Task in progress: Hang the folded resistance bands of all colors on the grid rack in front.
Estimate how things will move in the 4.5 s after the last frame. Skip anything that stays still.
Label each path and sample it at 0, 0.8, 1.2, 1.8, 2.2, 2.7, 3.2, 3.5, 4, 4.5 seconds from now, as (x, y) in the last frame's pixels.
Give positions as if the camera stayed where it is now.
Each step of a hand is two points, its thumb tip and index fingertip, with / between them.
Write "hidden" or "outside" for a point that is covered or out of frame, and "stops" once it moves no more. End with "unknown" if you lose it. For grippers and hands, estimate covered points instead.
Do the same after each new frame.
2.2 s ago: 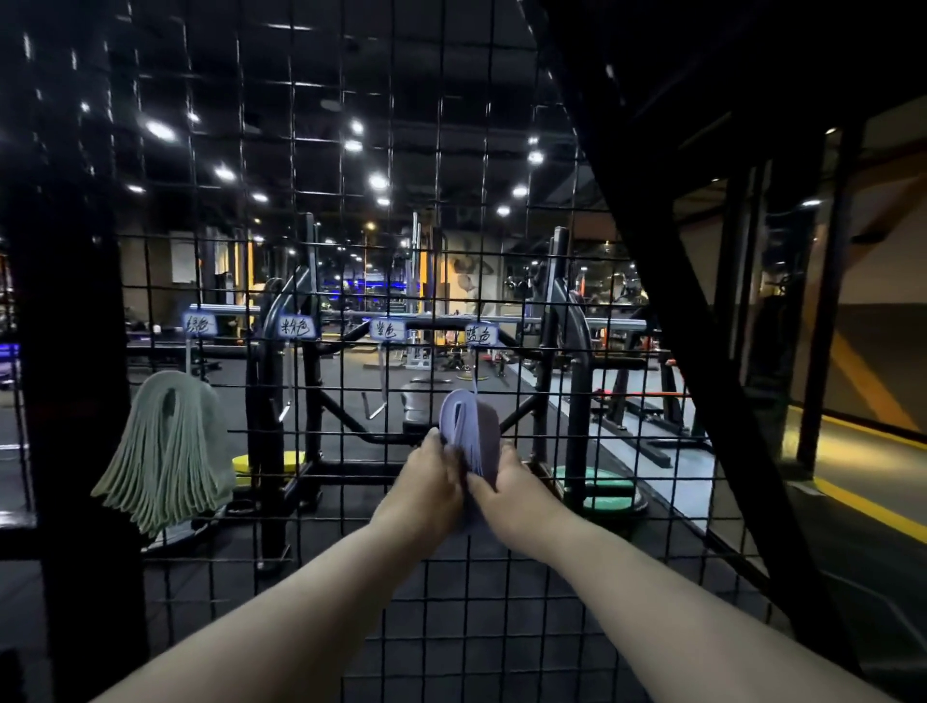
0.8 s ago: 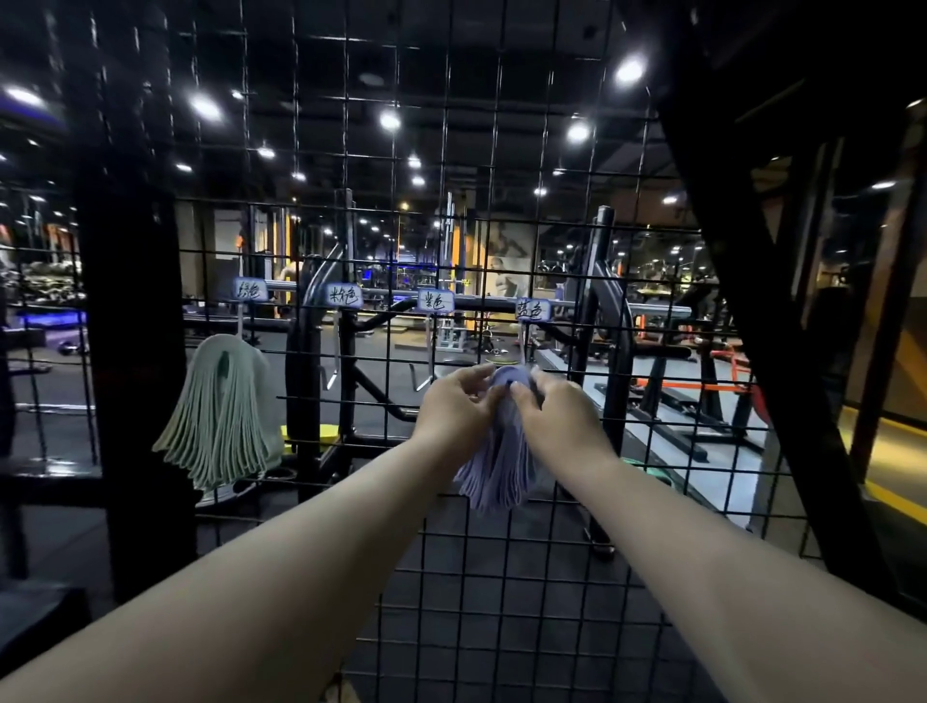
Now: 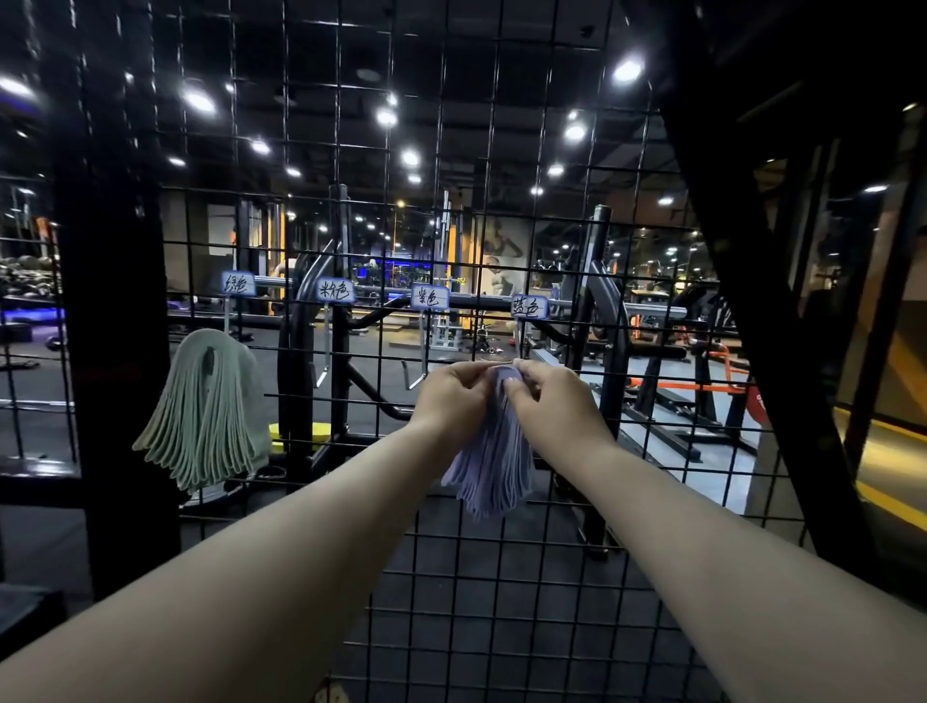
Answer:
blue resistance band bundle: (495, 442) (499, 444) (502, 440) (499, 441) (509, 441) (507, 427) (484, 436) stops
left hand: (495, 367)/(507, 367) (498, 388)/(507, 374) (494, 361)/(508, 381) (500, 395)/(519, 392) (497, 393)/(513, 388) (482, 443)/(484, 421) (466, 536)/(457, 545) (479, 623)/(452, 665) outside outside
right hand: (507, 377)/(512, 362) (504, 381)/(516, 362) (517, 371)/(516, 368) (504, 382)/(519, 368) (505, 393)/(517, 370) (500, 426)/(526, 397) (514, 539)/(537, 552) (532, 689)/(552, 700) outside outside

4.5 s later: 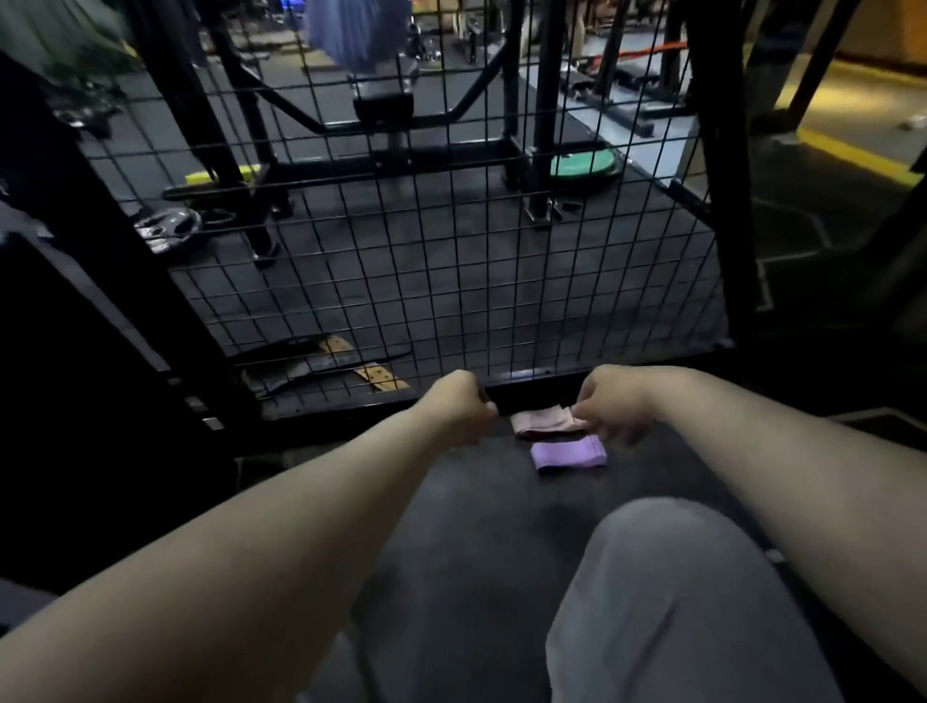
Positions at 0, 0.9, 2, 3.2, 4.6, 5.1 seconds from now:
purple resistance band bundle: (568, 454) (568, 448) (567, 462) (490, 323) (428, 233) (401, 321)
left hand: (485, 405)/(481, 425) (554, 466)/(536, 440) (550, 478)/(538, 451) (459, 339)/(473, 340) (333, 194)/(348, 187) (421, 194)/(423, 190)
right hand: (577, 409)/(588, 423) (588, 449)/(595, 441) (581, 459)/(586, 456) (513, 309)/(499, 293) (493, 255)/(478, 201) (446, 419)/(441, 320)

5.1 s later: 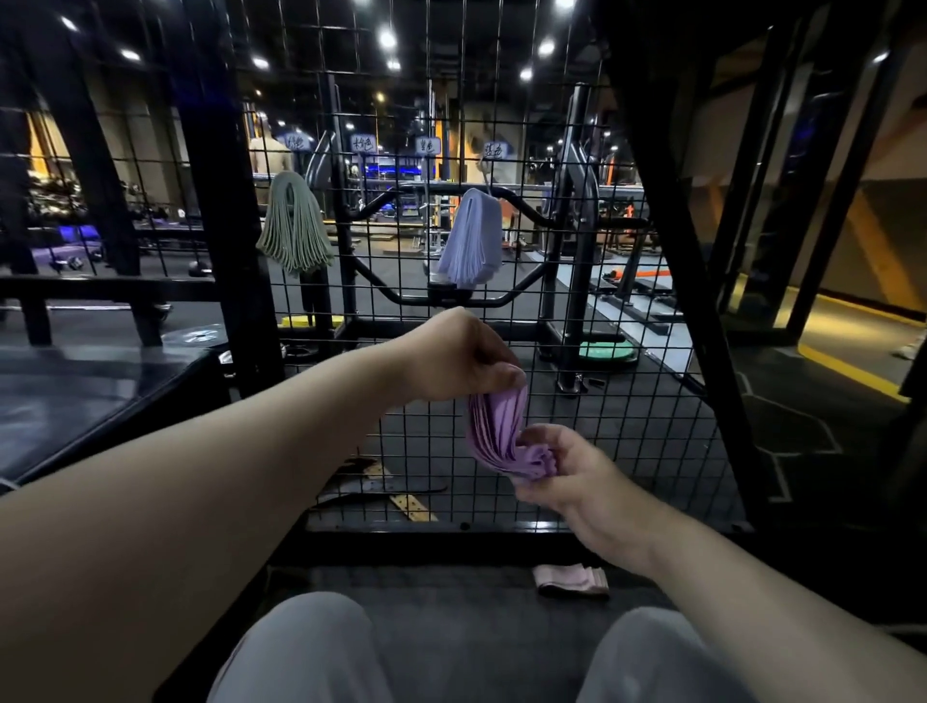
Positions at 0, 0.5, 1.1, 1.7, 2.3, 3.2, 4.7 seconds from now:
purple resistance band bundle: (503, 435) (506, 456) (505, 440) (480, 452) (480, 436) (450, 434) (410, 288)
left hand: (521, 374)/(519, 370) (523, 390)/(527, 386) (507, 410)/(505, 365) (487, 396)/(489, 378) (485, 379)/(495, 346) (468, 321)/(466, 299) (401, 222)/(408, 218)
right hand: (515, 503)/(515, 442) (499, 417)/(494, 368) (473, 409)/(476, 363) (486, 432)/(480, 355) (489, 376)/(492, 367) (490, 351)/(467, 280) (426, 218)/(426, 208)

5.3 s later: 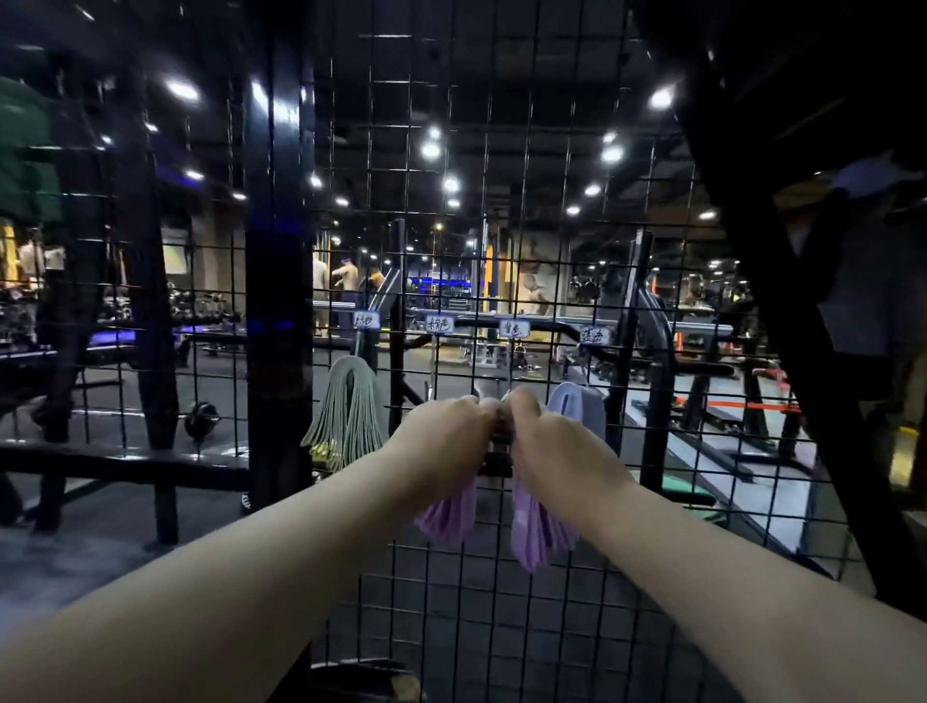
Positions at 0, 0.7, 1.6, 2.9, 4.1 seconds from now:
purple resistance band bundle: (497, 500) (498, 481) (504, 423) (492, 455) (503, 440)
left hand: (478, 417)/(499, 403) (490, 406)/(499, 398) (488, 365)/(487, 372) (494, 399)/(495, 410) (490, 454)/(497, 407)
right hand: (534, 455)/(528, 429) (502, 417)/(495, 404) (543, 378)/(526, 366) (529, 408)/(517, 396) (498, 428)/(510, 422)

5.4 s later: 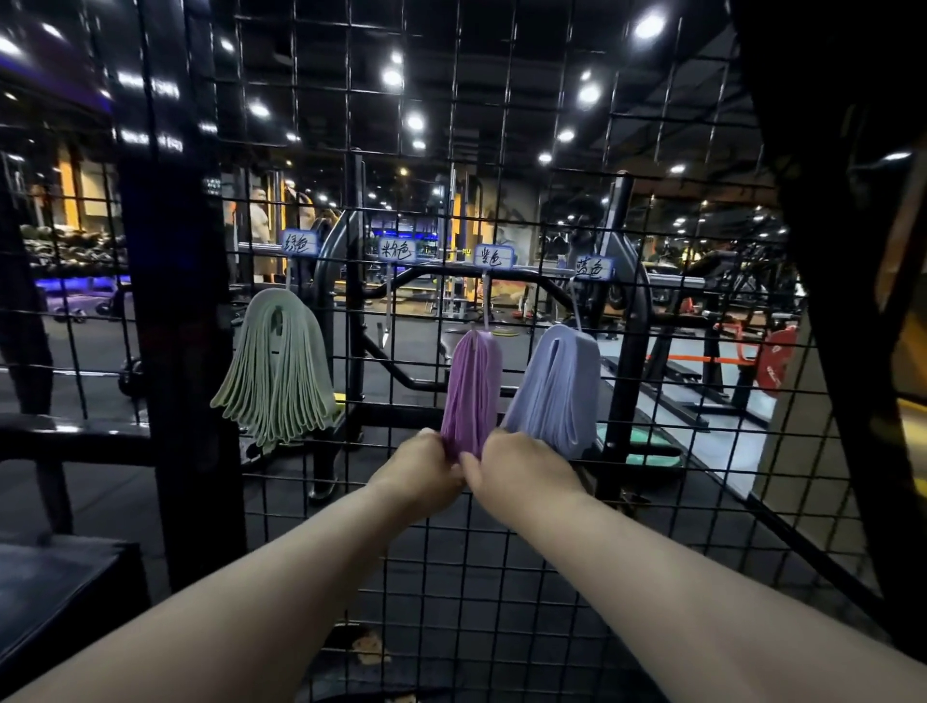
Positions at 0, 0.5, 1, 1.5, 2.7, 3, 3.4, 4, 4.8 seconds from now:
blue resistance band bundle: (556, 393) (562, 397) (572, 393) (570, 387) (581, 390) (591, 383) (586, 388) (578, 395) hidden
left hand: (468, 459)/(455, 462) (528, 409)/(537, 400) (548, 375)/(561, 360) (560, 377)/(545, 327) (617, 342)/(543, 334) (583, 338)/(578, 339) (578, 372)/(571, 353) (573, 421)/(554, 437) outside
right hand: (469, 446)/(495, 448) (574, 367)/(615, 358) (570, 393)/(580, 390) (561, 402)/(575, 397) (563, 411)/(584, 344) (564, 392)/(583, 339) (577, 421)/(592, 356) (551, 457)/(561, 441) outside

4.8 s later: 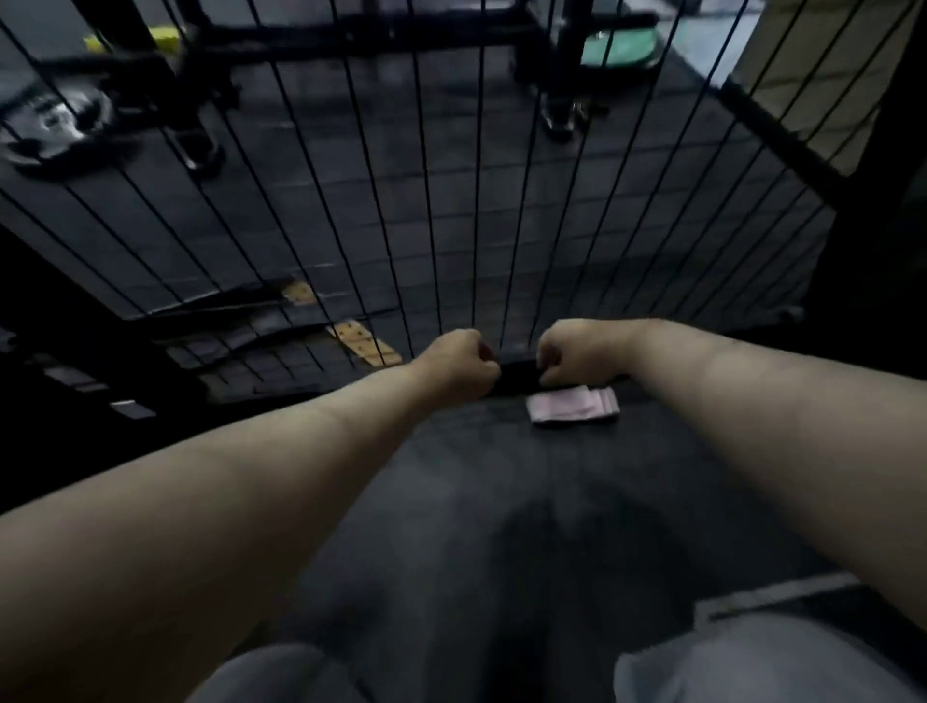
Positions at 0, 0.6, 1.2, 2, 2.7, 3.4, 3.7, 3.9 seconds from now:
pink resistance band bundle: (572, 404) (572, 404) (564, 404) (535, 403) (481, 600) hidden hidden hidden
left hand: (493, 367)/(490, 367) (528, 435)/(521, 419) (534, 440)/(518, 412) (551, 424)/(539, 357) (492, 338)/(512, 240) unknown
right hand: (544, 387)/(549, 382) (547, 422)/(539, 401) (547, 413)/(549, 396) (540, 410)/(540, 393) (487, 390)/(483, 334) unknown

